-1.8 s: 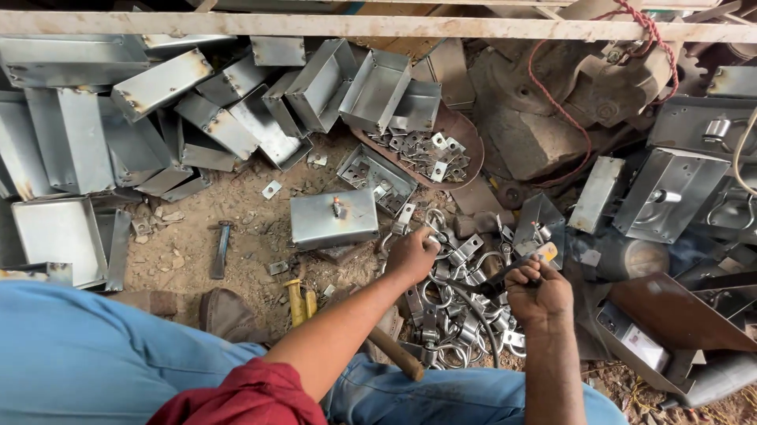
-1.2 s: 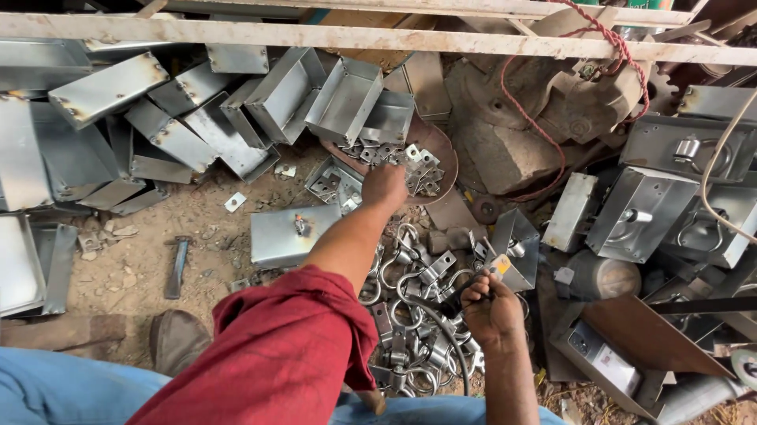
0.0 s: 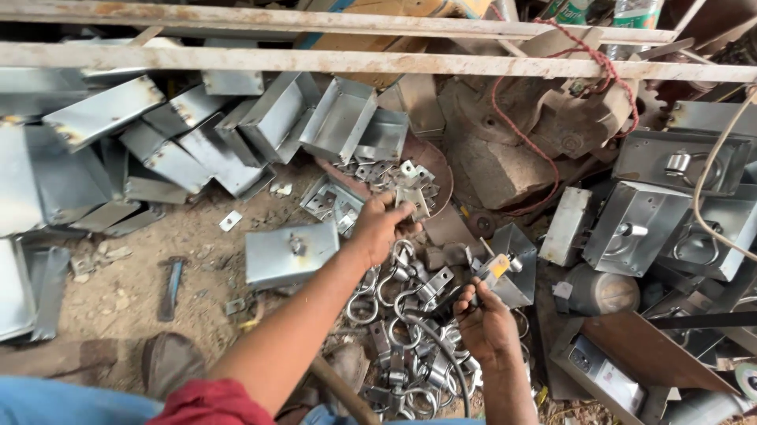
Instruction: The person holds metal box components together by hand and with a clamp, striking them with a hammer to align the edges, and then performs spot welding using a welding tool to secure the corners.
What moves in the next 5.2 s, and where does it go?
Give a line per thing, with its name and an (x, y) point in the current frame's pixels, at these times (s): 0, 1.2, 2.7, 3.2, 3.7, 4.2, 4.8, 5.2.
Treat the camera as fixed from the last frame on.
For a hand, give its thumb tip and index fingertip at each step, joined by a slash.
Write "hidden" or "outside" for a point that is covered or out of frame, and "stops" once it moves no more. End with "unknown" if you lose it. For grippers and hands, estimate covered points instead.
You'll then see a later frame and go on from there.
black and yellow welding electrode holder: (483, 282) (425, 300) (406, 308) (362, 297) (310, 288) (294, 290) (289, 290) (288, 290)
small metal tab with a hole: (408, 198) (258, 297) (258, 298) (258, 292) (254, 292) (262, 289) stops
left hand: (409, 204)/(414, 200) (268, 303)/(262, 297) (261, 305)/(263, 304) stops
right hand: (484, 283)/(474, 281) (419, 312)/(413, 313) (403, 322)/(399, 326) (360, 333)/(349, 330) (312, 327)/(306, 329) (284, 321)/(296, 325) (279, 322)/(291, 323) (278, 323)/(291, 325)

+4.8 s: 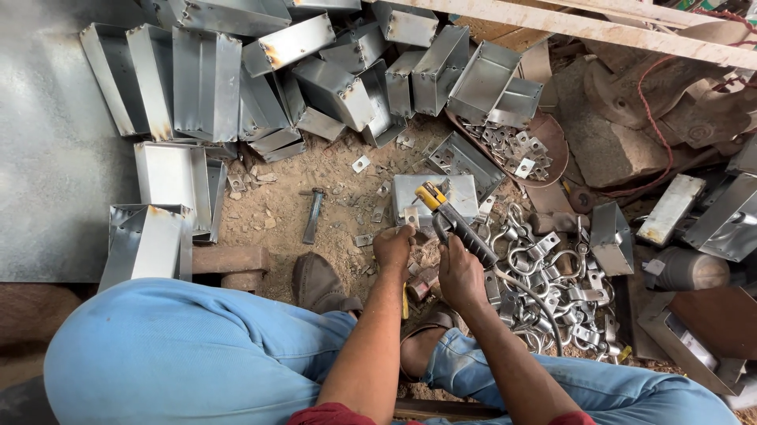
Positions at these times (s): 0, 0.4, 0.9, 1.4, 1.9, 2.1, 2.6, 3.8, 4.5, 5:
black and yellow welding electrode holder: (453, 220) (451, 219) (451, 220) (455, 219) (449, 222) (449, 224) (449, 224) (457, 235) (457, 235) (467, 229)
left hand: (409, 229)/(410, 230) (410, 230)/(410, 231) (409, 230)/(409, 231) (410, 229)/(412, 235) (410, 232)/(411, 235) (409, 229)/(411, 236) (409, 230)/(410, 238) (439, 252)/(439, 269) (437, 252)/(443, 265) (445, 251)/(450, 267)
right hand: (442, 246)/(450, 250) (441, 247)/(448, 252) (440, 248)/(448, 250) (443, 248)/(450, 247) (439, 251)/(446, 252) (441, 255)/(445, 251) (441, 266)/(448, 251) (445, 260)/(451, 265) (442, 264)/(449, 249) (449, 258)/(456, 257)

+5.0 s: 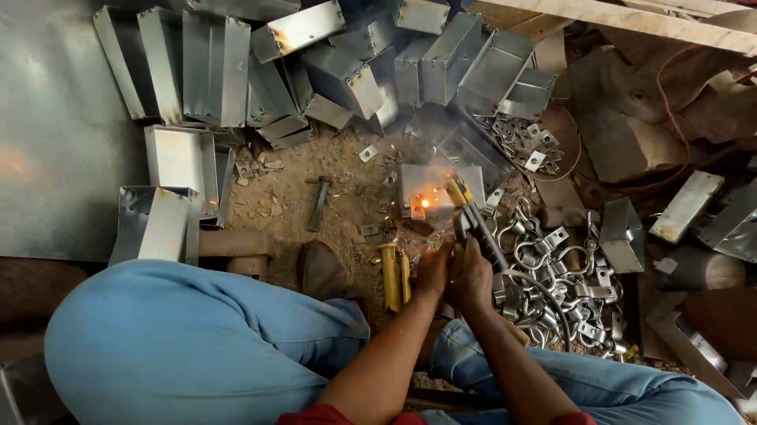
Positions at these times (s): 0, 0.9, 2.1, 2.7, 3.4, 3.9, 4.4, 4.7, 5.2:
black and yellow welding electrode holder: (472, 218) (448, 216) (467, 212) (465, 220) (462, 228) (501, 207) (626, 214) (608, 267) (586, 248)
small metal tab with a hole: hidden hidden hidden hidden hidden hidden hidden (505, 241) (482, 159)
left hand: (449, 240)/(455, 258) (428, 241)/(453, 244) (445, 241)/(469, 245) (443, 245)/(464, 251) (443, 247)/(465, 251) (451, 247)/(471, 269) (493, 271)/(492, 269) (513, 257)/(520, 256) (485, 144)/(485, 146)
right hand: (453, 247)/(460, 247) (441, 243)/(446, 244) (457, 240)/(462, 244) (454, 245)/(460, 250) (452, 251)/(456, 243) (484, 242)/(486, 246) (634, 234)/(616, 240) (628, 269)/(618, 264) (587, 255)/(582, 252)

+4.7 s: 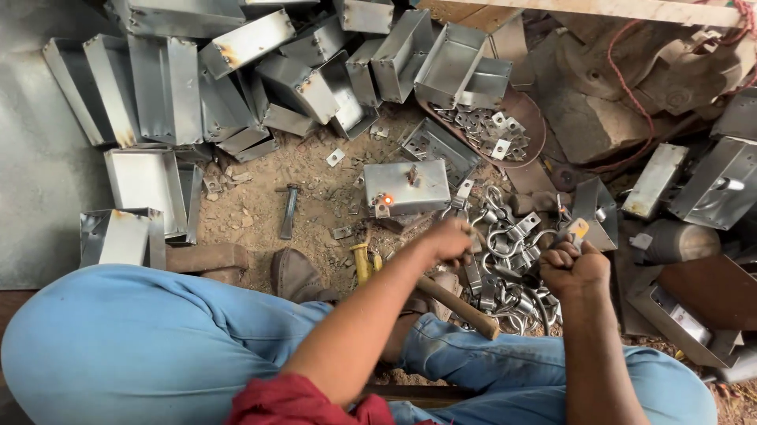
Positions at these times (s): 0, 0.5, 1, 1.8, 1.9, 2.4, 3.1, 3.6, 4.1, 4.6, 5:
black and yellow welding electrode holder: (567, 242) (541, 226) (513, 214) (492, 201) stops
small metal tab with a hole: (466, 228) (435, 152) (426, 163) (427, 160) (428, 160) (425, 154) (425, 160) (426, 157) (428, 159) (428, 151) (429, 152)
left hand: (475, 243)/(482, 241) (435, 138)/(437, 140) (425, 158)/(423, 151) (422, 154)/(421, 147) (423, 154)/(421, 148) (421, 149)/(429, 152) (420, 153)/(426, 143) (426, 156)/(428, 149) (421, 154)/(434, 147) (419, 142)/(432, 137) (434, 139)/(431, 140)
right hand: (585, 242)/(573, 237) (544, 233)/(537, 230) (507, 229)/(500, 227) (484, 225)/(478, 230) stops

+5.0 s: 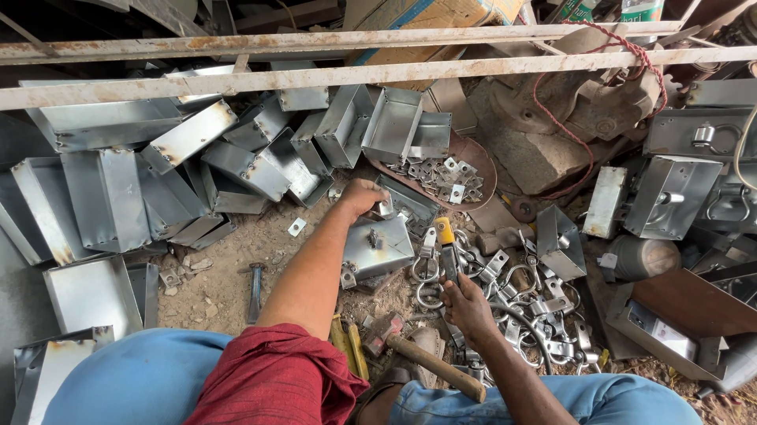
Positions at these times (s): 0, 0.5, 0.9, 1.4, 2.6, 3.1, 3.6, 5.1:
black and yellow welding electrode holder: (448, 256) (448, 257) (448, 256) (447, 250) (425, 239) stops
left hand: (388, 195)/(386, 196) (381, 211)/(381, 205) (381, 211)/(380, 207) (380, 210)/(380, 207) (379, 212)/(372, 203) (380, 211)/(371, 202) stops
right hand: (448, 282)/(439, 285) (448, 282)/(439, 284) (447, 281)/(438, 283) (445, 280)/(437, 286) (415, 260)/(421, 267) (415, 261)/(421, 268) (416, 259)/(420, 268) (415, 262)/(420, 260)

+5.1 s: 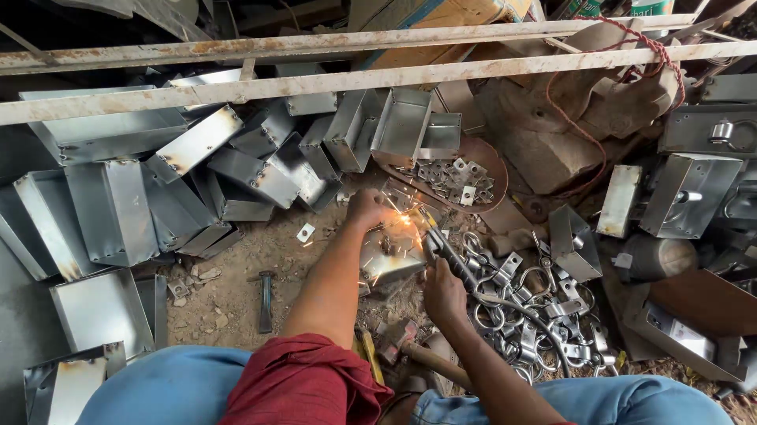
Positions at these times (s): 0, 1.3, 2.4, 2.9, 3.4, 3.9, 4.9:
black and yellow welding electrode holder: (441, 246) (438, 245) (437, 241) (434, 239) (468, 228) (470, 230) (474, 238)
small metal tab with a hole: hidden (398, 220) (390, 217) (391, 212) (364, 206) (371, 207) (400, 217)
left hand: (394, 212)/(379, 203) (393, 218)/(394, 212) (385, 218)/(385, 213) (391, 206)/(392, 204) (363, 198)/(366, 199) (374, 209)/(369, 205) (393, 215)/(388, 222)
right hand: (431, 268)/(436, 266) (430, 268)/(434, 271) (433, 269)/(435, 266) (431, 267)/(433, 265) (458, 255)/(461, 257) (462, 260)/(468, 264) (467, 270)/(473, 275)

